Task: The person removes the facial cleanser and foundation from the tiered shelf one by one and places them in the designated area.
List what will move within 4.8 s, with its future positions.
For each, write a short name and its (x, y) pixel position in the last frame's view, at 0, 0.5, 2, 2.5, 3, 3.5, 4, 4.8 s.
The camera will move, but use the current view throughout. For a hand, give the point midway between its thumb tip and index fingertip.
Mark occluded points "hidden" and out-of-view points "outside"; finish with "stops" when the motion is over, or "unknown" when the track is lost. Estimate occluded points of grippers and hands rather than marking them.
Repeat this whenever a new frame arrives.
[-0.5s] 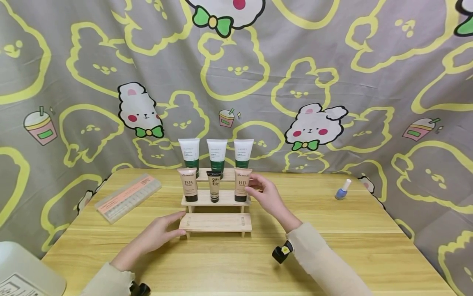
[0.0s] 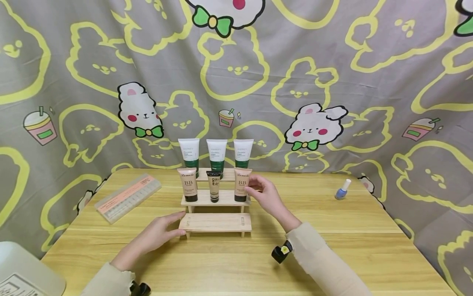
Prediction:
pink BB cream tube with black cap: (242, 185) (259, 178) (269, 195) stops
right hand: (246, 186) (263, 178) (272, 194) (274, 194) (275, 192) (273, 178) (244, 180) (216, 188)

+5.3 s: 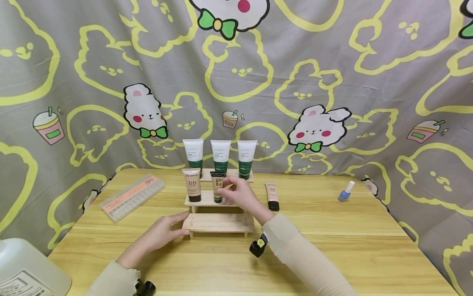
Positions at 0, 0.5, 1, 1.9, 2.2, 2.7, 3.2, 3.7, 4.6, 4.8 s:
slim black and beige foundation tube: (218, 187) (221, 188) (244, 185) (293, 188) (294, 194) (294, 196) stops
right hand: (218, 189) (221, 189) (245, 186) (294, 189) (295, 194) (295, 195) (295, 196) (298, 195) (303, 179) (295, 171)

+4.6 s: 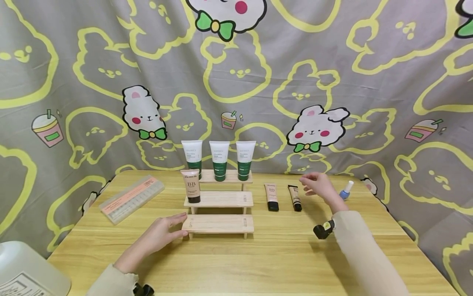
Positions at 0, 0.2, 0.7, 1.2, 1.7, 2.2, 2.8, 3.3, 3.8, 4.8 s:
beige BB cream tube with black cap: (192, 186) (192, 186) (192, 186) (192, 186) (192, 186) (192, 186) (195, 186) (217, 184) (266, 179) (316, 192)
right hand: (302, 179) (294, 171) (249, 164) (208, 174) (196, 187) (194, 189) (197, 189) (220, 188) (269, 183) (321, 194)

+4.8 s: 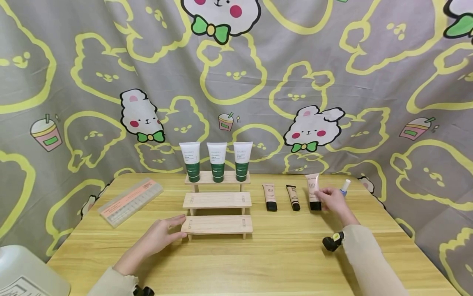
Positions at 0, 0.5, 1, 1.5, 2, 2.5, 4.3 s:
right hand: (318, 193) (321, 197) (322, 198) (323, 199) (321, 186) (291, 165) (250, 145)

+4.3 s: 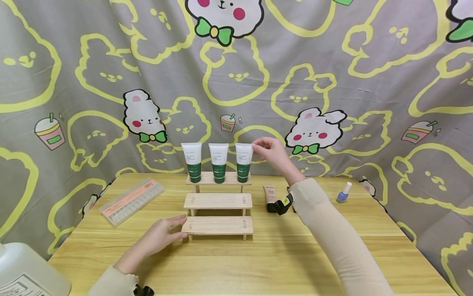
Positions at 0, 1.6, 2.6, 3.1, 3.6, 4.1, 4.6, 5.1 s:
white and green facial cleanser tube: (244, 162) (278, 236) (279, 251) stops
right hand: (252, 146) (285, 214) (283, 231) (284, 232) (285, 222) (266, 181) (239, 155) (226, 145)

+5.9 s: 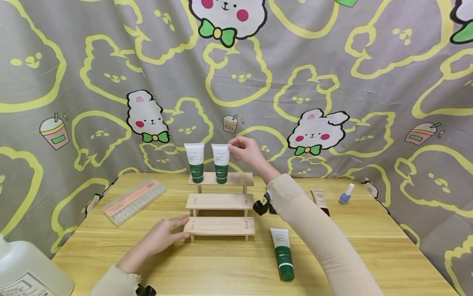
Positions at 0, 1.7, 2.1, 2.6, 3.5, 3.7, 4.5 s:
white and green facial cleanser tube: (221, 163) (280, 199) (295, 219) (311, 244) (315, 255) stops
right hand: (228, 147) (288, 176) (302, 197) (314, 221) (316, 234) (316, 234) (319, 232)

